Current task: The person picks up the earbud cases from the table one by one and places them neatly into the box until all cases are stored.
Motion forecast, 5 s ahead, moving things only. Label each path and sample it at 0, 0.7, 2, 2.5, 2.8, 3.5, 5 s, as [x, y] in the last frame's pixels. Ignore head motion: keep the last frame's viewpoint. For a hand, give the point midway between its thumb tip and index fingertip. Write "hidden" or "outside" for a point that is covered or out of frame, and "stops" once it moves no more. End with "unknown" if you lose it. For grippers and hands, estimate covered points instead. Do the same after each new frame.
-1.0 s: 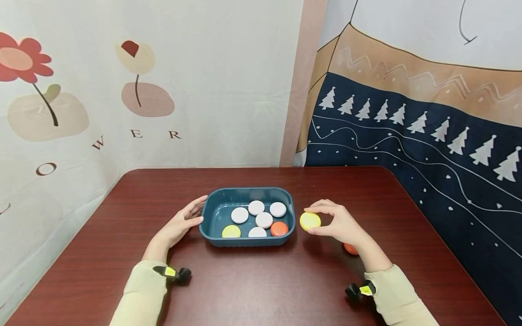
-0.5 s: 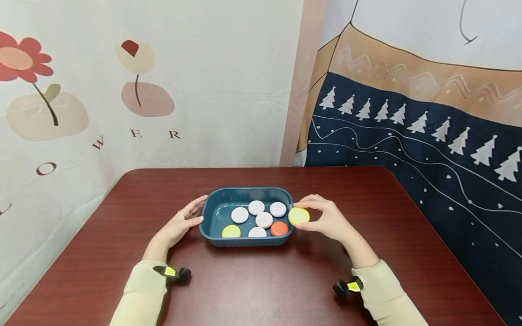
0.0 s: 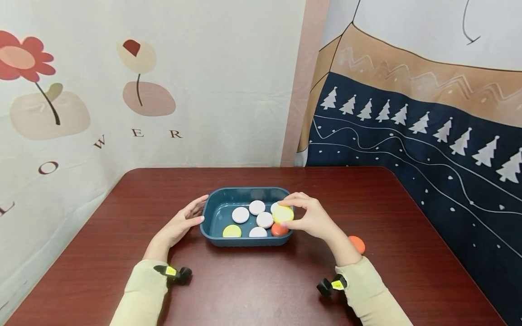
round yellow earbud case: [283, 215] [269, 212] [251, 210] [250, 212] [250, 213] [248, 232] [248, 232]
right hand: [272, 214] [258, 211] [240, 209] [239, 212] [239, 213] [239, 213] [245, 211]

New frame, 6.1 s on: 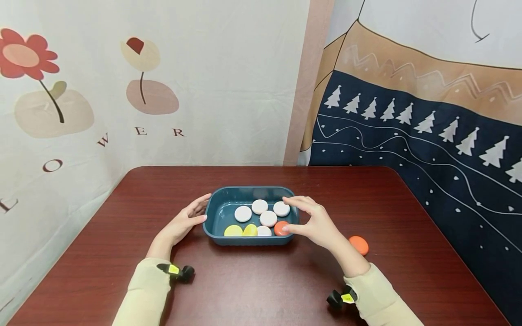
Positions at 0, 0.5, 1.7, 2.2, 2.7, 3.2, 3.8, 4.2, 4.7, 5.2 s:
right hand: [276, 215] [290, 217] [328, 224] [339, 228] [346, 233] [347, 239] [348, 244] [347, 245] [346, 245] [345, 240]

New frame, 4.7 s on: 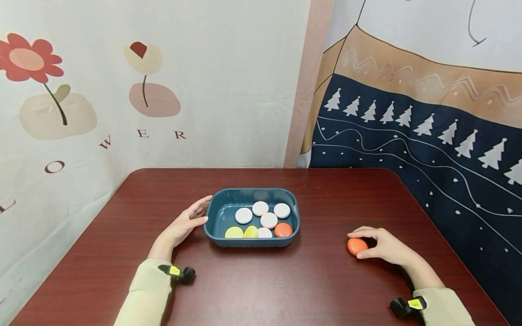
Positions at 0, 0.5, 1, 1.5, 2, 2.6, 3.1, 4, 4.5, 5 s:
round orange earbud case: [357, 246] [356, 243] [354, 238] [347, 234] [338, 230] [323, 223] [311, 218] [284, 211] [271, 210] hidden
right hand: [346, 246] [345, 242] [342, 237] [335, 234] [326, 230] [310, 221] [298, 217] [271, 211] [258, 210] unknown

